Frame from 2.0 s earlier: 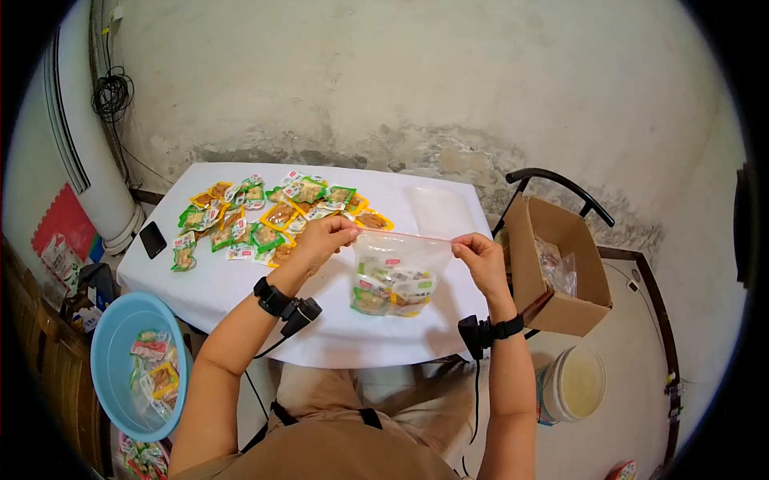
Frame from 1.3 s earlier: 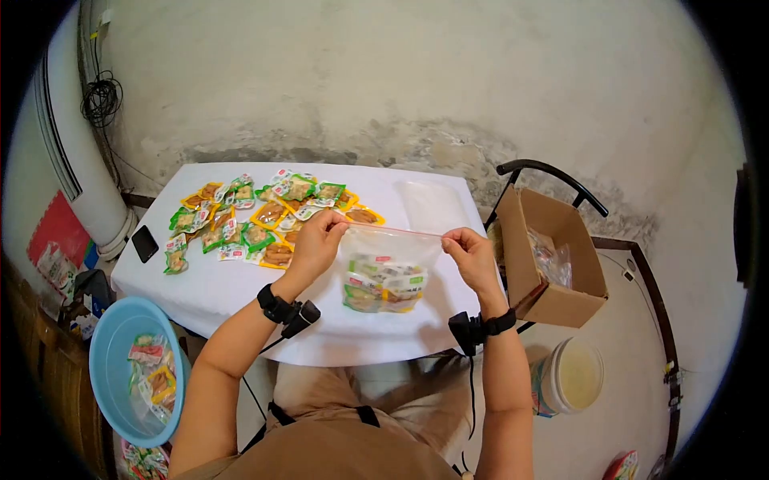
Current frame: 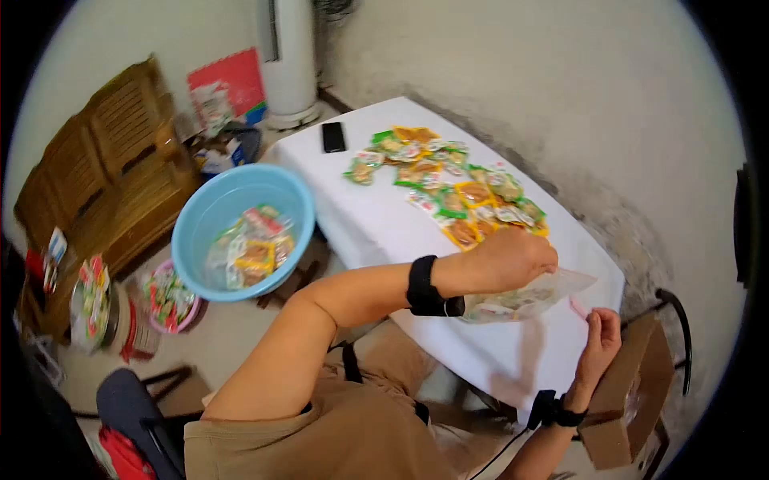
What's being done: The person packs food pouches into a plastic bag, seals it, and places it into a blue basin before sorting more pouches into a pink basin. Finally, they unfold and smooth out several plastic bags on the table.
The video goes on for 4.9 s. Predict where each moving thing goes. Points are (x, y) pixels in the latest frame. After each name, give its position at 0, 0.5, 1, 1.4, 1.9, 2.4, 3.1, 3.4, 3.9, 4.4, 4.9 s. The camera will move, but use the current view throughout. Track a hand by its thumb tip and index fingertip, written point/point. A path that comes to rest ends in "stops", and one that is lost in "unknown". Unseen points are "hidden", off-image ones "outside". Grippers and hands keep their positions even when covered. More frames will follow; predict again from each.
clear zip bag filled with food pouches: (519, 298) (261, 210) (245, 224) (261, 232) (263, 229) stops
clear zip bag with red seal: hidden hidden hidden hidden hidden (601, 287) (599, 289) (605, 287) (549, 300) (532, 298) (526, 293)
left hand: (541, 266)/(542, 266) (253, 164)/(254, 162) (267, 235)/(266, 231) (252, 229)/(249, 229) (250, 217)/(246, 218) (474, 270)/(478, 268) (490, 287)/(491, 287) (489, 287)/(490, 286) (515, 299)/(511, 297) (502, 291)/(505, 286) (471, 245)/(478, 239)
right hand: (593, 313)/(592, 314) (541, 306)/(541, 307) (516, 313)/(516, 314) (513, 323)/(511, 323) (533, 328)/(530, 329) (587, 311)/(597, 301) (596, 319)/(597, 316) (615, 313)/(615, 310) (518, 312)/(522, 312) (537, 313)/(540, 311) (534, 330)/(537, 324)

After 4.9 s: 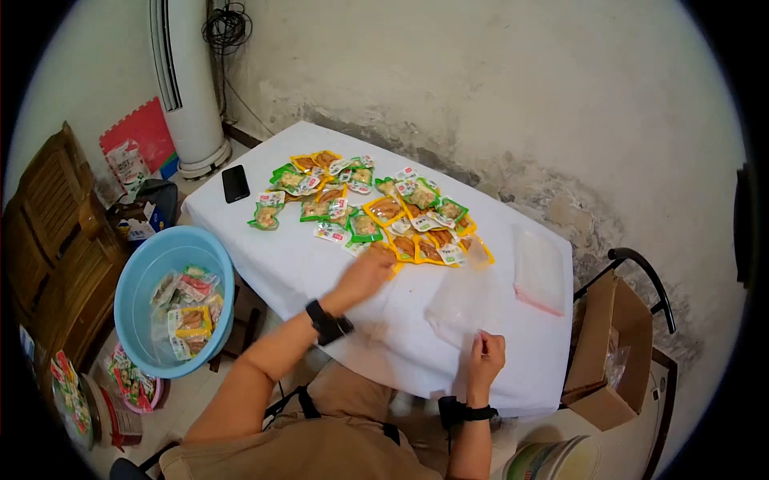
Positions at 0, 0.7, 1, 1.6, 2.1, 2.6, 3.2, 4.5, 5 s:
clear zip bag with red seal: (460, 302) (453, 303) (462, 304) (473, 321) (469, 322) (467, 302) (467, 303) (477, 311) (471, 312)
small green food pouch: (318, 208) (307, 187) (397, 321) (454, 343) (455, 331) (462, 309) (485, 292) stops
yellow food pouch: (405, 246) (405, 246) (405, 246) (405, 246) (405, 246) (405, 246) (405, 246) (429, 290) (467, 395)
left hand: (389, 268)/(394, 260) (301, 202)/(301, 191) (385, 316)/(396, 316) (432, 349)/(446, 349) (430, 330)/(436, 320) (431, 332)/(438, 325) (429, 332)/(436, 326) (415, 277)/(429, 273) (441, 340)/(453, 326)
right hand: (479, 337)/(481, 330) (470, 337)/(473, 326) (475, 334)/(477, 325) (478, 351)/(486, 340) (448, 359)/(456, 348) (442, 341)/(437, 333) (445, 311)/(471, 297) (468, 350)/(464, 339) (480, 402)/(479, 393)

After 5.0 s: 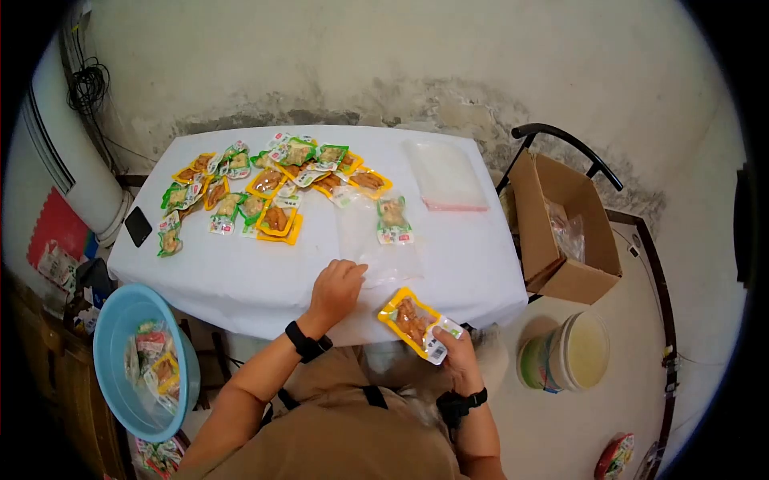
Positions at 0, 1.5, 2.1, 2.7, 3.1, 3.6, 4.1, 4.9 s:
clear zip bag with red seal: (379, 242) (367, 232) (372, 237) (367, 241) (359, 248) stops
yellow food pouch: (418, 324) (355, 228) (346, 237) stops
yellow food pouch: (278, 218) (278, 218) (278, 218) (277, 212) (263, 210) hidden hidden (248, 214)
left hand: (362, 282)/(364, 263) (362, 279)/(367, 270) (326, 280)/(321, 262) (296, 252)/(291, 224) (262, 235)/(269, 220) (290, 195)/(305, 147) (299, 183)/(307, 153) (215, 195)/(227, 178)
right hand: (434, 327)/(429, 318) (380, 236)/(363, 236) (386, 252)/(373, 245) (390, 277)/(379, 269) (419, 256)/(431, 238) (340, 186)/(351, 147) (318, 182)/(314, 162) (296, 190)/(292, 167)

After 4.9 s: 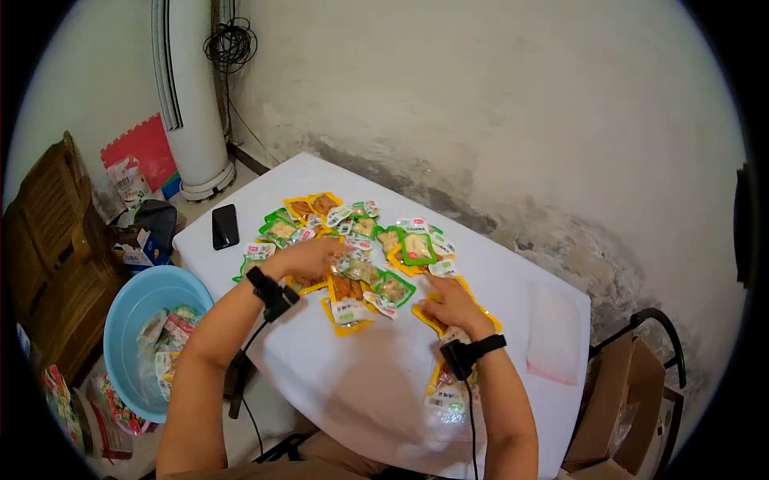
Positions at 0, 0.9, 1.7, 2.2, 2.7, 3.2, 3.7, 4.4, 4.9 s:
clear zip bag with red seal: (449, 386) (449, 386) (449, 386) (449, 386) (449, 386) (449, 386) (449, 386) (464, 390) (465, 391)
large green pouch of pale food: (282, 229) (282, 229) (282, 229) (288, 240) (289, 226) (318, 237) (472, 401) (458, 467) (465, 436)
left hand: (328, 263)/(349, 250) (359, 254)/(361, 250) (335, 291)/(333, 260) (279, 235)/(257, 214) (275, 207)/(272, 206) (288, 217)/(295, 215) (453, 363)/(464, 368) (441, 426)/(448, 420) (442, 430)/(451, 427)
right hand: (420, 307)/(424, 276) (415, 321)/(414, 285) (418, 322)/(417, 287) (419, 320)/(417, 286) (418, 320)/(417, 287) (443, 295)/(449, 266) (497, 415)/(499, 395) (476, 475)/(470, 472) (476, 449)/(469, 445)

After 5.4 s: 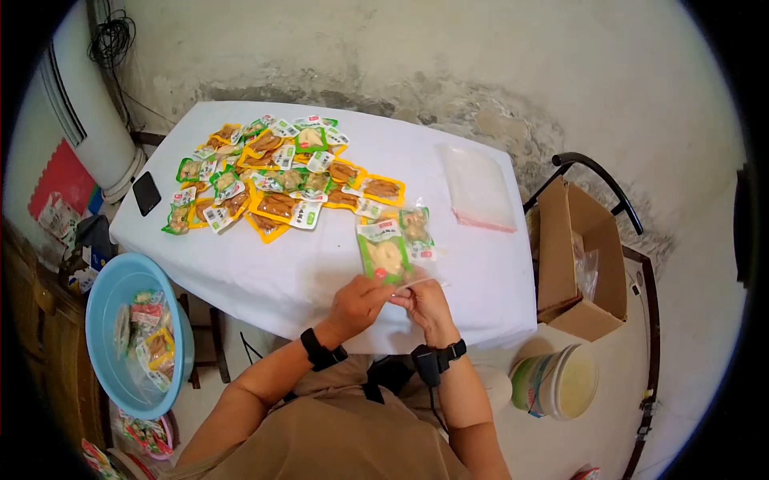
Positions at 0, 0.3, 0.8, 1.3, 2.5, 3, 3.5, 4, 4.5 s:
large green pouch of pale food: (383, 252) (381, 245) stops
small green food pouch: (226, 182) (226, 182) (226, 182) (225, 182) (421, 328) (410, 294) (400, 239) (399, 230) (399, 230)
left hand: (382, 293)/(390, 287) (385, 295)/(394, 292) (376, 297)/(381, 293) (221, 191)/(220, 185) (386, 287)/(390, 282) (393, 280)/(401, 265) (396, 290)/(404, 275) (382, 292)/(390, 282) (368, 303)/(380, 292)
right hand: (407, 270)/(398, 266) (406, 267)/(401, 268) (404, 278)/(395, 265) (414, 306)/(400, 300) (436, 336)/(434, 323) (422, 300)/(419, 287) (414, 262)/(411, 252) (418, 293)/(414, 285) (440, 294)/(438, 279)

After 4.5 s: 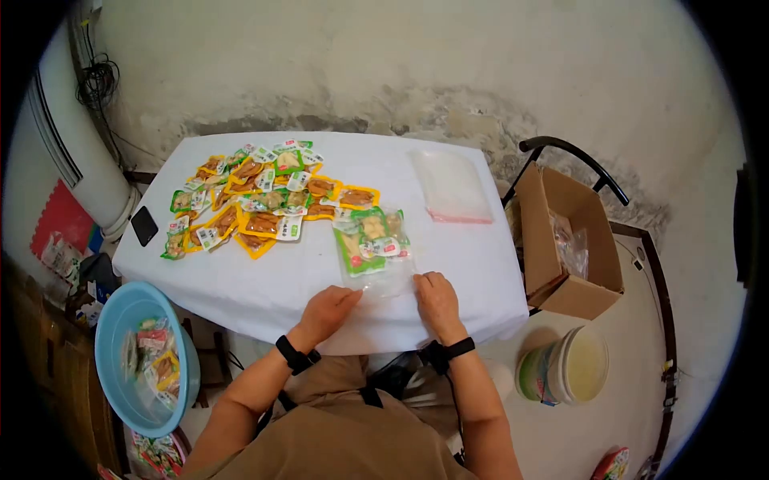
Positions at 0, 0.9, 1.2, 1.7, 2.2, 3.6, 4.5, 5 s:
clear zip bag with red seal: (374, 252) (387, 256) (387, 258) (398, 261) (402, 280) (138, 348) (159, 362) (152, 374)
small green food pouch: (396, 228) (408, 285) (408, 284) hidden hidden hidden hidden hidden
yellow food pouch: hidden (363, 282) (362, 283) (371, 286) (372, 296) hidden (179, 350) (165, 361)
large green pouch of pale food: (354, 246) (368, 257) (366, 258) (366, 260) hidden hidden hidden hidden
small green food pouch: (376, 234) (398, 280) (398, 281) (408, 284) (407, 288) hidden hidden hidden
left hand: (350, 303)/(359, 290) (340, 200)/(340, 199) (339, 202)/(336, 203) (333, 209)/(330, 214) (417, 245)/(418, 210) (117, 301)/(119, 302) (146, 367)/(149, 368) (213, 350)/(210, 345)
right hand: (421, 288)/(416, 274) (450, 215)/(447, 214) (449, 216)/(447, 216) (450, 226)/(450, 226) (443, 235)/(443, 234) (353, 267)/(355, 271) (342, 279)/(345, 281) (372, 337)/(354, 315)

